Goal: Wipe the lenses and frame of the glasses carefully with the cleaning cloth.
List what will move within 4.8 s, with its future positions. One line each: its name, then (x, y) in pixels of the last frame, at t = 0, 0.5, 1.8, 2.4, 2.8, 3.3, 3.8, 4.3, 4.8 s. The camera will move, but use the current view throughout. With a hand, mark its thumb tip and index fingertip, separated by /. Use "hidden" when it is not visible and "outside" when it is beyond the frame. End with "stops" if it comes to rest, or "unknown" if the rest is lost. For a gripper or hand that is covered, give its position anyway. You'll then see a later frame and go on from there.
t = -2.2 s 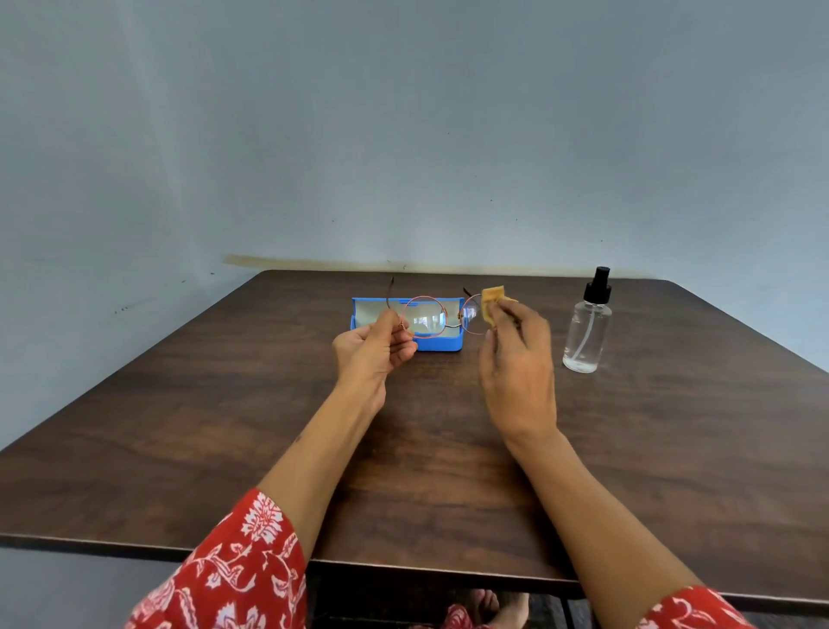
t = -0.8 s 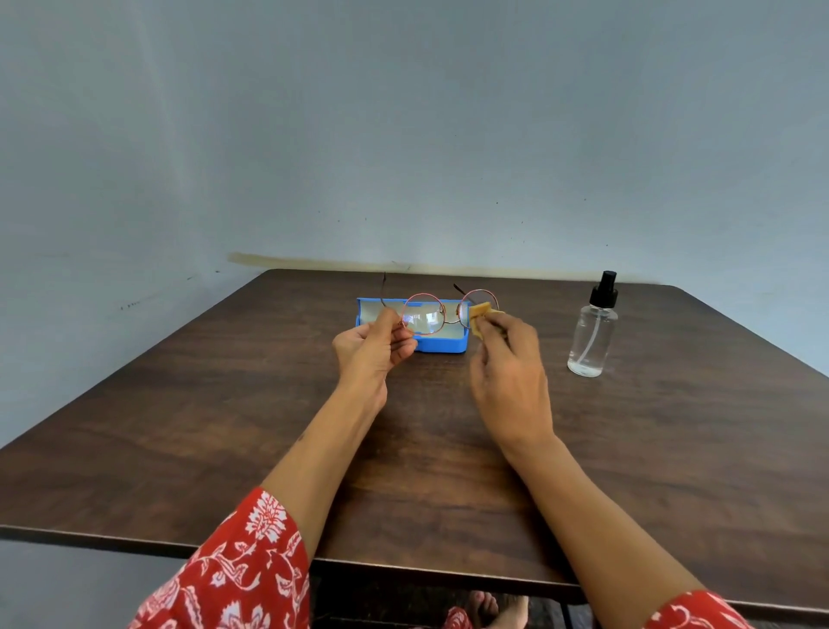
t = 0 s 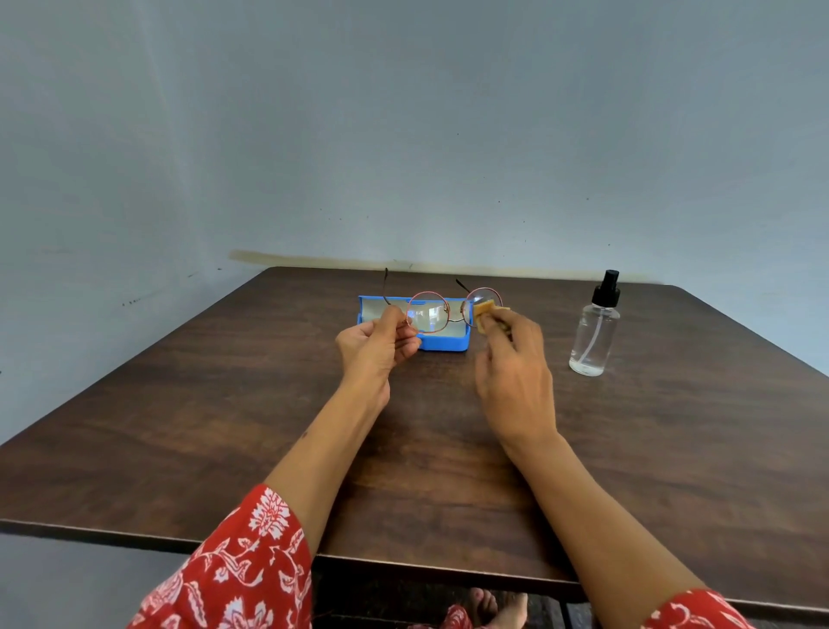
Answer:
metal-framed glasses: (456, 311) (461, 315) (459, 318) (465, 320) (459, 315) (458, 314) (458, 312) (479, 346) (473, 364)
yellow cleaning cloth: (484, 313) (499, 307) (467, 310) (513, 309) (474, 314) (478, 312) (482, 315) (535, 345) (526, 347)
left hand: (404, 317)/(411, 321) (407, 318)/(414, 322) (408, 319)/(416, 324) (408, 321)/(418, 325) (405, 318)/(413, 321) (405, 317)/(413, 321) (404, 317)/(411, 321) (426, 332)/(429, 337) (428, 347)/(427, 342)
right hand: (488, 343)/(482, 315) (503, 339)/(497, 312) (477, 348)/(469, 311) (508, 343)/(514, 306) (480, 352)/(477, 317) (482, 352)/(479, 316) (490, 351)/(485, 313) (541, 351)/(532, 335) (548, 348)/(534, 332)

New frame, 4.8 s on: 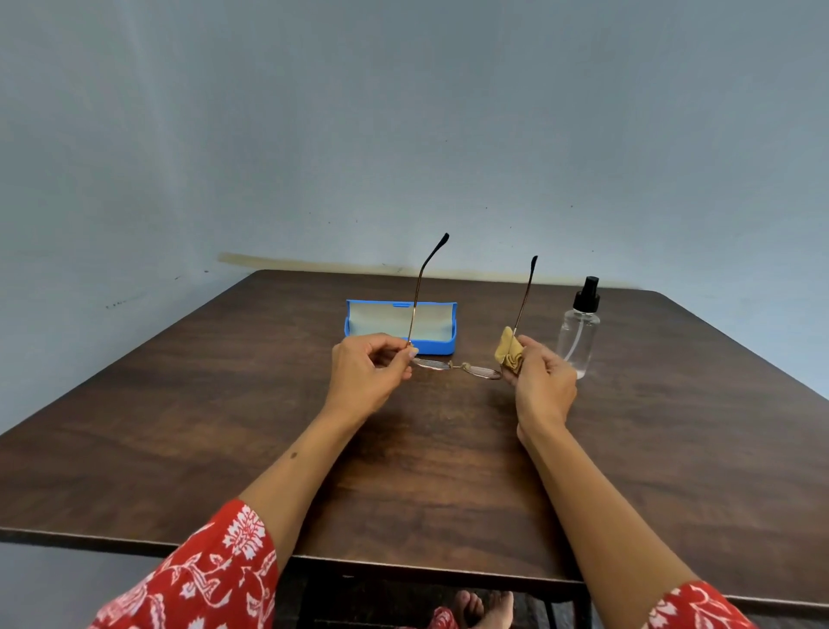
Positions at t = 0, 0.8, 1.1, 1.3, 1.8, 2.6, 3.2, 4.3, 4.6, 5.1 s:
yellow cleaning cloth: (509, 350) (498, 353) (494, 352) (503, 346) (501, 334) (506, 326) (507, 326) (518, 293) (506, 318) (513, 281)
left hand: (413, 351)/(412, 345) (405, 369)/(403, 358) (407, 369)/(404, 359) (412, 373)/(410, 365) stops
right hand: (530, 352)/(517, 336) (490, 357)/(504, 338) (487, 354)/(497, 338) (499, 344)/(507, 335) (495, 334)/(499, 321) (502, 326)/(508, 313) (501, 323)/(505, 313) (512, 292)/(514, 280) (499, 321)/(498, 315) (508, 282)/(508, 274)

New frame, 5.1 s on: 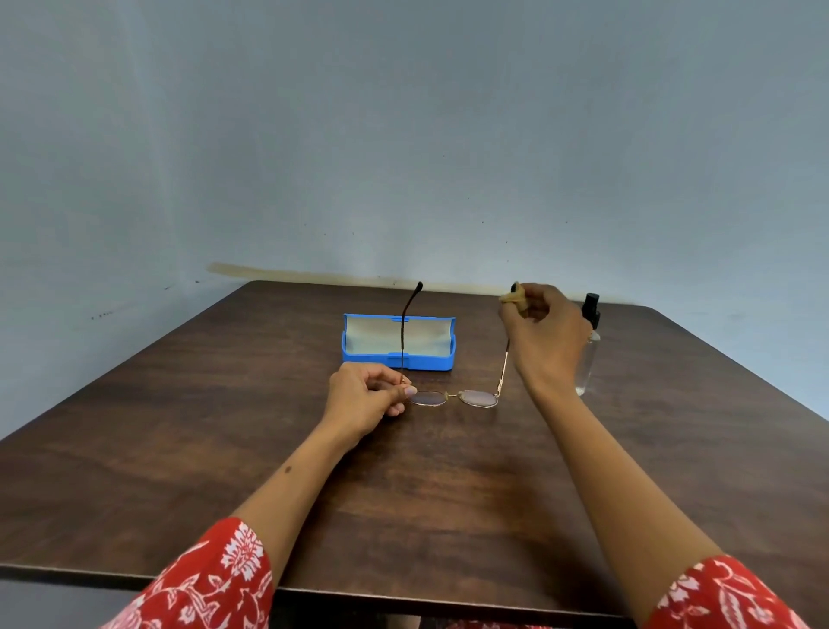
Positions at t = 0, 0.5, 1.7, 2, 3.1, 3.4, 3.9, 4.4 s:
yellow cleaning cloth: (516, 298) (520, 296) (523, 277) (496, 268) (398, 336) (399, 325) (398, 318) (397, 298)
right hand: (511, 299)/(510, 291) (514, 296)/(516, 287) (515, 281)/(519, 267) (491, 276)/(493, 250) (395, 343)/(394, 329) (397, 331)/(394, 318) (393, 325)/(394, 308) (395, 306)/(393, 295)

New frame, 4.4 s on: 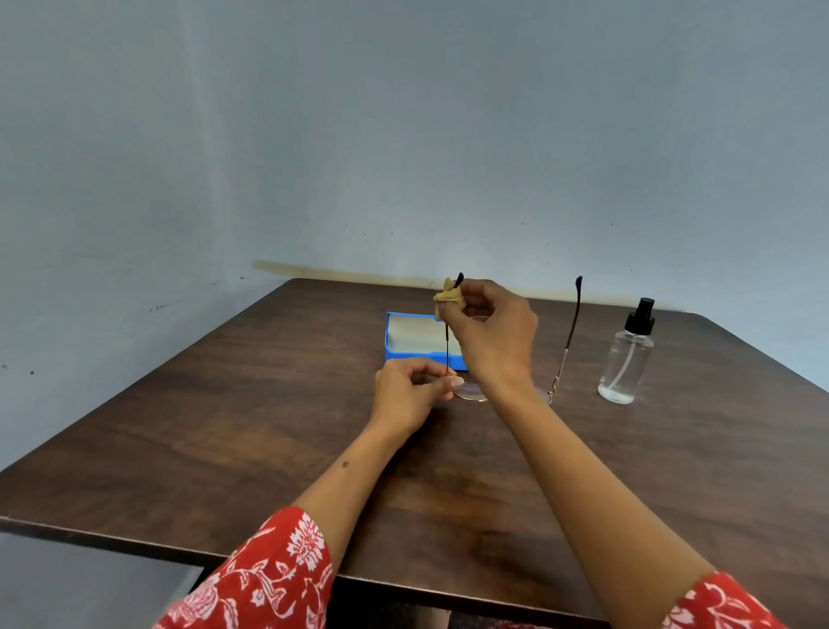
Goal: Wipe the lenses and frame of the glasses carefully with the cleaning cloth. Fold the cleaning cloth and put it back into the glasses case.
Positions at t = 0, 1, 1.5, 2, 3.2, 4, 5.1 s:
metal-framed glasses: (499, 393) (525, 396) (526, 398) (500, 400) (506, 397) (553, 410) (544, 409)
yellow cleaning cloth: (448, 297) (446, 345) (447, 349) (455, 295) (555, 400) (593, 409) (493, 396)
left hand: (456, 383)/(453, 377) (443, 388)/(451, 377) (440, 390)/(451, 377) (456, 388)/(453, 382) (464, 385)/(457, 379) (507, 392)/(504, 384) (473, 374)/(481, 381)
right hand: (445, 304)/(444, 293) (438, 348)/(440, 338) (439, 355)/(440, 341) (447, 296)/(455, 286) (546, 403)/(552, 398) (593, 399)/(589, 395) (498, 403)/(485, 382)

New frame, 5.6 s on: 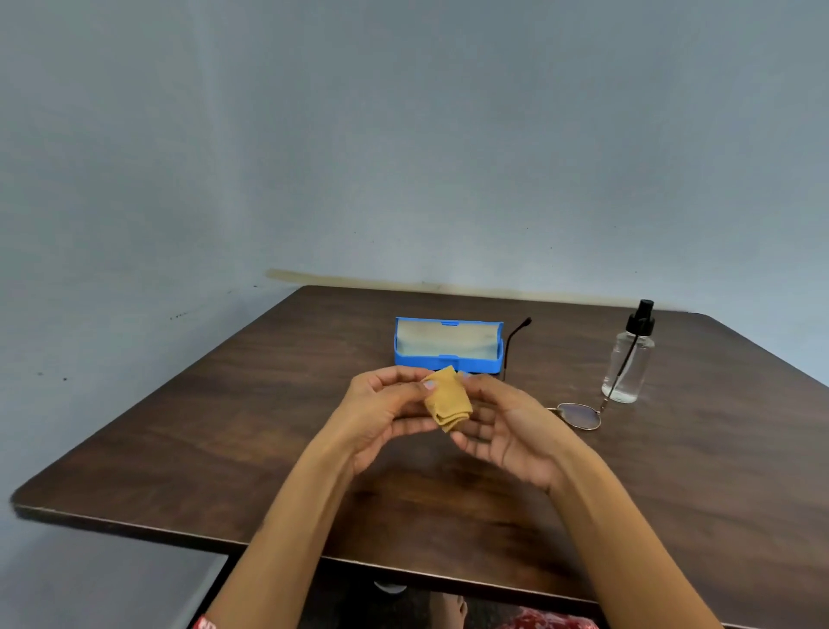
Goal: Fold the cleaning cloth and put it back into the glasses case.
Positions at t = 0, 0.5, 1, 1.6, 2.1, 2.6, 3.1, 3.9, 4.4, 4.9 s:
yellow cleaning cloth: (447, 397) (426, 396) (409, 376) (364, 396) (406, 344) (436, 343) (440, 344) (437, 353) stops
left hand: (435, 387)/(439, 379) (409, 380)/(418, 373) (396, 374)/(412, 348) (339, 410)/(344, 400) (380, 344)/(369, 337) (405, 333)/(398, 334) (410, 335)/(406, 339) (397, 348)/(388, 334) (389, 350)/(389, 339) (392, 347)/(389, 343)
right hand: (454, 378)/(444, 390) (432, 402)/(432, 396) (408, 352)/(402, 327) (411, 407)/(417, 395) (447, 340)/(450, 349) (472, 335)/(479, 337) (477, 341)/(485, 344) (480, 353)/(480, 344) (463, 348)/(470, 359) (467, 337)/(467, 356)

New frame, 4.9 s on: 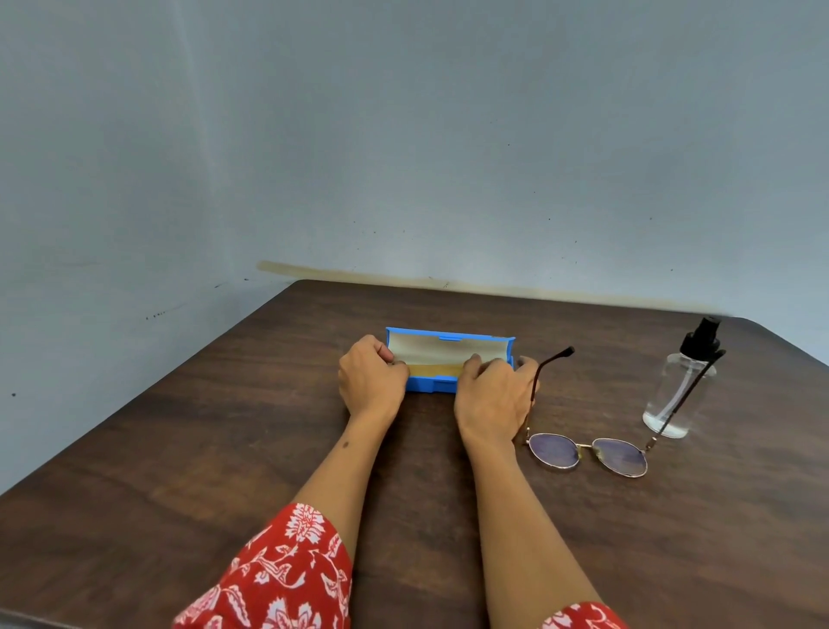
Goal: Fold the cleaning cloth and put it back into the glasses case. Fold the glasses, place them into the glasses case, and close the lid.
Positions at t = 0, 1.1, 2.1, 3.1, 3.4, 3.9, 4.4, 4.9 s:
metal-framed glasses: (586, 446) (586, 446) (547, 441) (527, 440) (523, 440) (522, 440) (519, 441) (510, 430)
left hand: (394, 360)/(390, 356) (498, 396)/(474, 381) (499, 419)/(497, 415) (488, 427)/(500, 420) (487, 430)/(497, 420) (487, 437)/(481, 423) (478, 430)/(482, 416) (467, 415)/(455, 403)
right hand: (482, 351)/(481, 371) (589, 389)/(646, 342) (642, 437)/(618, 411) (618, 442)/(611, 422) (604, 430)/(600, 421) (581, 440)/(559, 424) (582, 447)/(561, 437) (570, 464)/(575, 427)

